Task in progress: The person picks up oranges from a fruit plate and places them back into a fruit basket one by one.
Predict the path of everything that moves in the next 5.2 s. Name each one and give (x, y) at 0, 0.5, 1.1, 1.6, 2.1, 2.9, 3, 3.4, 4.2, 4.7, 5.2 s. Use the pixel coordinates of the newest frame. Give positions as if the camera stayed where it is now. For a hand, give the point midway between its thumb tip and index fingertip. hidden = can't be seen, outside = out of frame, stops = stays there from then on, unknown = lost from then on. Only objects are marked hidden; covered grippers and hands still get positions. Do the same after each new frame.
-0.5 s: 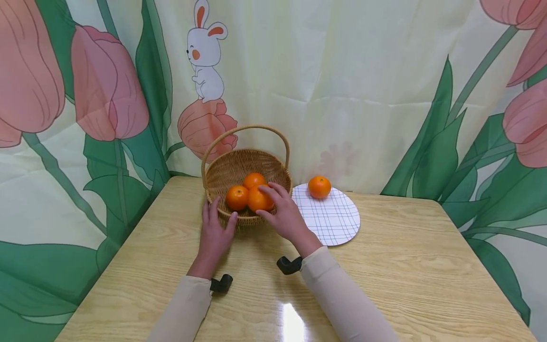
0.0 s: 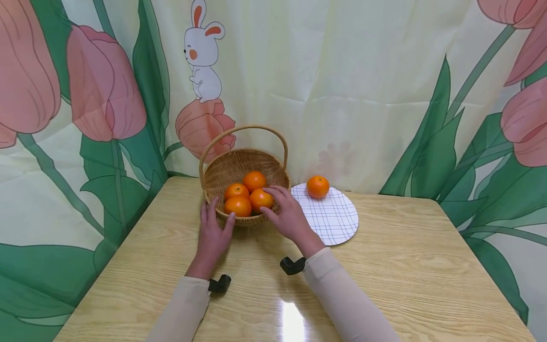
right hand: (264, 200) (277, 197) (291, 193) (301, 189) (309, 186) (313, 184) (314, 184) (315, 184) (317, 185) stops

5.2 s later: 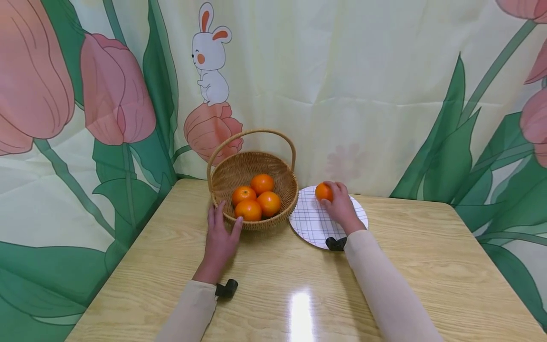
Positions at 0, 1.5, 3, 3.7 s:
orange: (326, 193) (315, 187) (291, 187) (282, 191)
right hand: (326, 191) (316, 188) (292, 190) (283, 194)

